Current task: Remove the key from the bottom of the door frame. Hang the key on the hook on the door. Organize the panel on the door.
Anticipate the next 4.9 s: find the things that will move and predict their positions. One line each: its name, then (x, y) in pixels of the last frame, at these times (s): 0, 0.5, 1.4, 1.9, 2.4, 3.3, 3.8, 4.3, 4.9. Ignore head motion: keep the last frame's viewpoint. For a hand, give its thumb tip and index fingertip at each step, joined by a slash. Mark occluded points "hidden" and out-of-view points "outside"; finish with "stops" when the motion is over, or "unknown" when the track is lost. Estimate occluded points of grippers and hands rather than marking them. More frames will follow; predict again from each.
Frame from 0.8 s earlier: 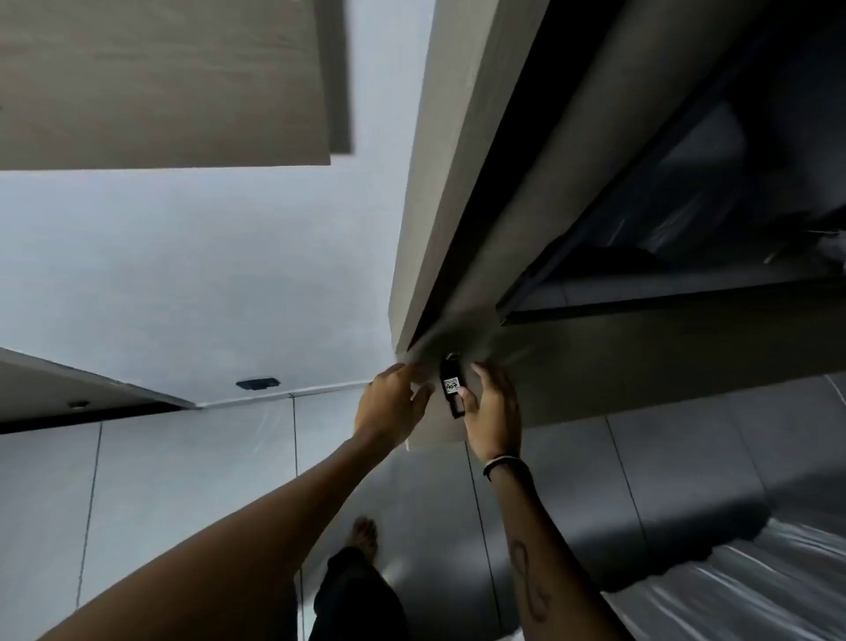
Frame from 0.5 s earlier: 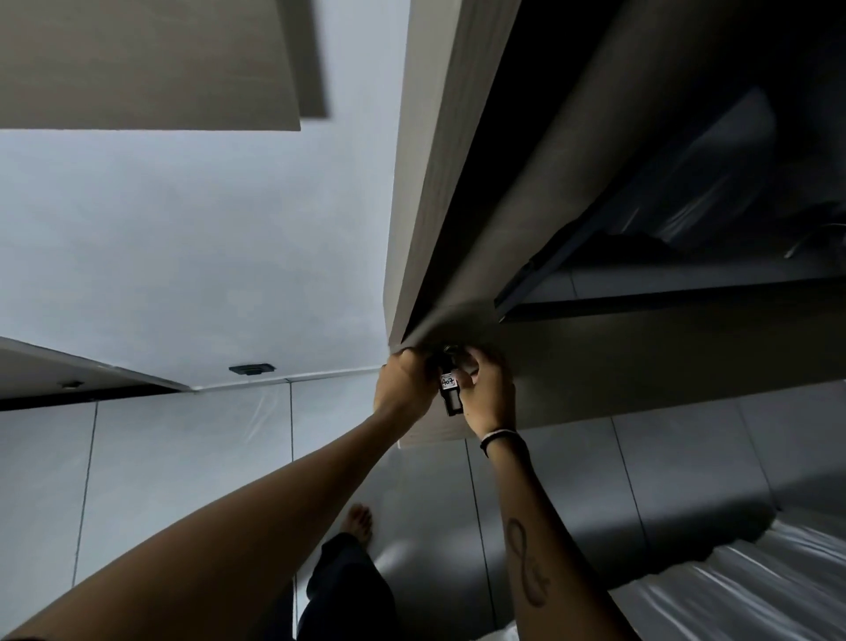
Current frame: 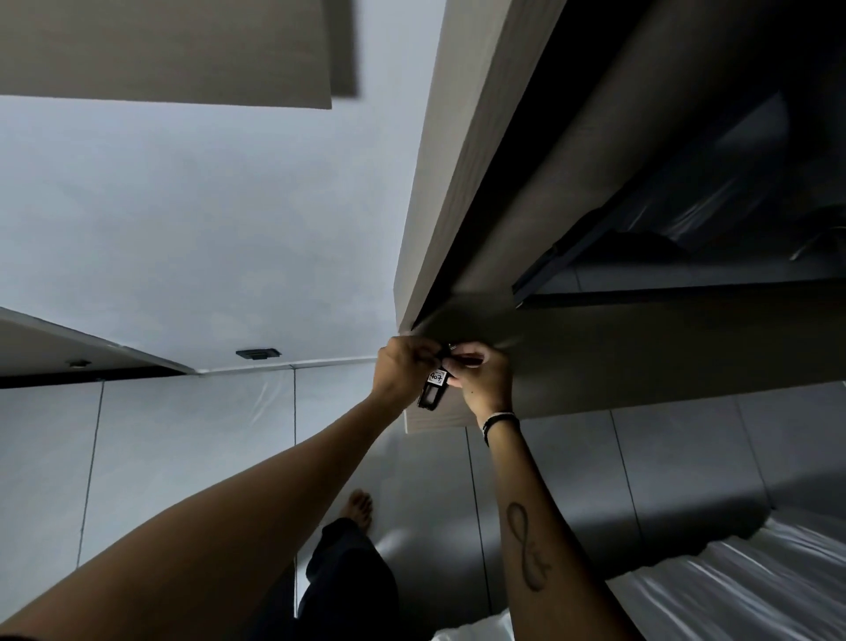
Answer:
key with black tag: (436, 378) (333, 368) hidden hidden hidden hidden hidden hidden hidden
left hand: (427, 363)/(435, 355) (323, 355)/(324, 339) unknown
right hand: (445, 367)/(449, 358) (342, 348)/(362, 312) unknown

